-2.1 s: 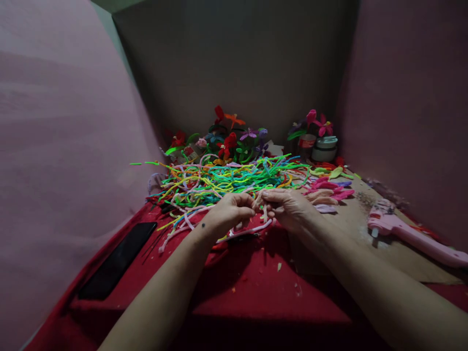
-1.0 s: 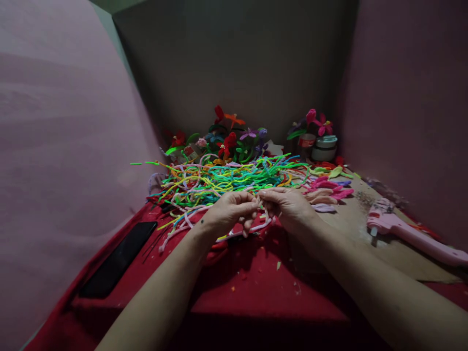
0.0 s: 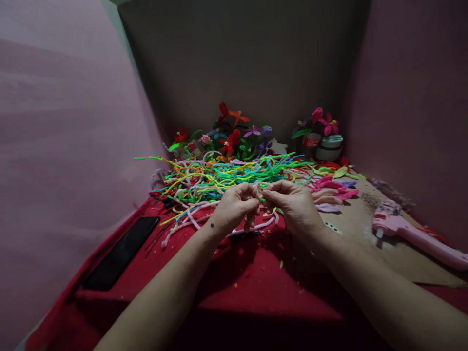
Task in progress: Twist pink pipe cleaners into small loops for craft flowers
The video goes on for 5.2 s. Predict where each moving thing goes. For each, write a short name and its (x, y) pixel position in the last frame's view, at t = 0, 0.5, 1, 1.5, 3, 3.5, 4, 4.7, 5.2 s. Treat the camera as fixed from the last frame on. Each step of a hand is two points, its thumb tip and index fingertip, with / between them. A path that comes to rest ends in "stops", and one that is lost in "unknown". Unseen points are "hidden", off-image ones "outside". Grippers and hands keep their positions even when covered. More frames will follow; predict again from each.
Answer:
left hand: (262, 203)/(260, 199) (263, 204)/(259, 199) (266, 199)/(261, 195) (264, 198)/(263, 196) (261, 200)/(262, 206) (263, 196)/(260, 205) (258, 194)/(256, 197) stops
right hand: (263, 190)/(268, 193) (260, 197)/(263, 203) (260, 194)/(260, 207) (261, 188)/(262, 192) (267, 198)/(267, 203) (262, 192)/(260, 197) (255, 198)/(258, 208) (255, 205)/(259, 213) (255, 205)/(260, 215)

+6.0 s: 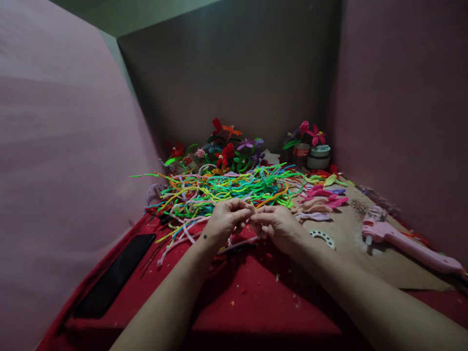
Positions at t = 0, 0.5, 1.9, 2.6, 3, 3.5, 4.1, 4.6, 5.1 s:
left hand: (254, 210)/(251, 213) (250, 205)/(246, 211) (257, 216)/(255, 224) (257, 215)/(253, 219) (257, 216)/(253, 224) (256, 215)/(253, 222) (252, 211)/(254, 207) (252, 208)/(250, 216) (250, 210)/(250, 214)
right hand: (252, 220)/(257, 220) (252, 218)/(256, 216) (252, 210)/(257, 213) (252, 212)/(256, 213) (252, 213)/(257, 215) (253, 209)/(254, 215) (251, 211)/(259, 225) (247, 221)/(256, 229) (247, 222)/(257, 233)

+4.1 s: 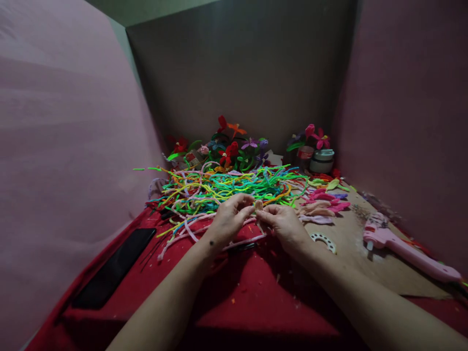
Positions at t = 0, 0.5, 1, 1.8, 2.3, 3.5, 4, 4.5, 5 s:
left hand: (256, 210)/(258, 207) (257, 208)/(254, 216) (254, 209)/(254, 213) (254, 203)/(251, 207) (266, 217)/(261, 218) (261, 212)/(261, 208) (257, 210)/(262, 209) (257, 212)/(256, 217) (242, 195)/(244, 195)
right hand: (255, 211)/(262, 224) (251, 220)/(259, 229) (251, 221)/(260, 232) (262, 207)/(262, 208) (259, 211)/(260, 210) (260, 209)/(260, 210) (262, 208)/(263, 211) (262, 211)/(261, 216) (260, 210)/(263, 212)

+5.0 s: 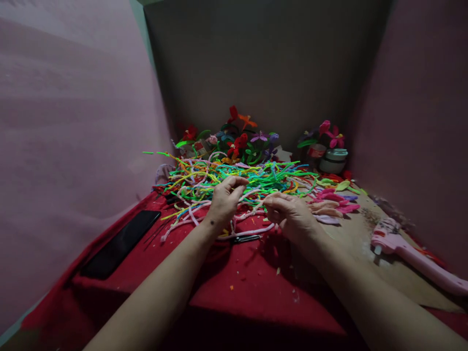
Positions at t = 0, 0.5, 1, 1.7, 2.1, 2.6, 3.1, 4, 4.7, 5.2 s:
small pale pink pipe cleaner loop: (265, 202) (265, 203) (264, 202) (321, 199) (318, 199) (312, 198) stops
left hand: (249, 186)/(251, 187) (269, 207)/(260, 222) (271, 205)/(265, 215) (325, 200)/(314, 209) (320, 207)/(313, 207) (317, 203)/(309, 204) (319, 209)/(309, 206) (261, 188)/(256, 192) (244, 230)/(240, 235) (243, 223)/(243, 226)
right hand: (267, 202)/(269, 205) (267, 204)/(268, 210) (270, 197)/(267, 205) (247, 261)/(249, 262) (249, 256)/(245, 257) (250, 255)/(256, 254) (249, 256)/(257, 256) (242, 261)/(256, 269) (239, 268)/(253, 273) (232, 281)/(240, 284)

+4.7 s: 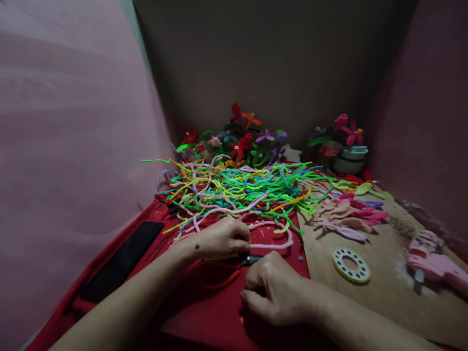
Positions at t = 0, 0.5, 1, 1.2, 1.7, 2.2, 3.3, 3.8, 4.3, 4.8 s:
left hand: (252, 248)/(248, 252) (251, 238)/(252, 239) (249, 242)/(251, 244) (250, 240)/(251, 242) (250, 240)/(251, 243) (250, 240)/(249, 244) (213, 198)/(217, 194) (215, 213)/(221, 201) (178, 189)/(186, 186) (179, 182)/(183, 185)
right hand: (249, 296)/(266, 303) (242, 306)/(251, 309) unknown

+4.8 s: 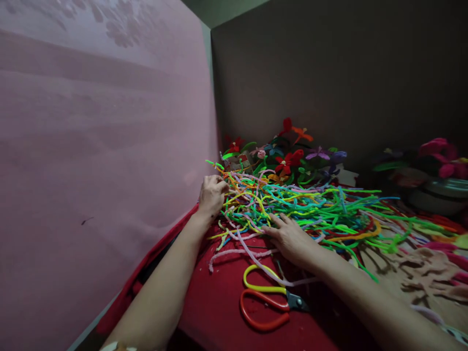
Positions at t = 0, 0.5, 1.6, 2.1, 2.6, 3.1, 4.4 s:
long pale pink pipe cleaner: hidden hidden (318, 197) (346, 226) (361, 238) (380, 240) (361, 262)
left hand: (228, 189)/(231, 192) (226, 193)/(225, 190) (272, 209)/(269, 208) (276, 208)/(281, 207) (287, 213)/(285, 201) (325, 244)/(318, 227) (288, 305)/(284, 302)
right hand: (274, 237)/(262, 229) (274, 237)/(263, 230) (310, 196)/(298, 193) (343, 217)/(339, 208) (370, 227)/(365, 222) (380, 232)/(379, 226) (365, 268)/(346, 259)

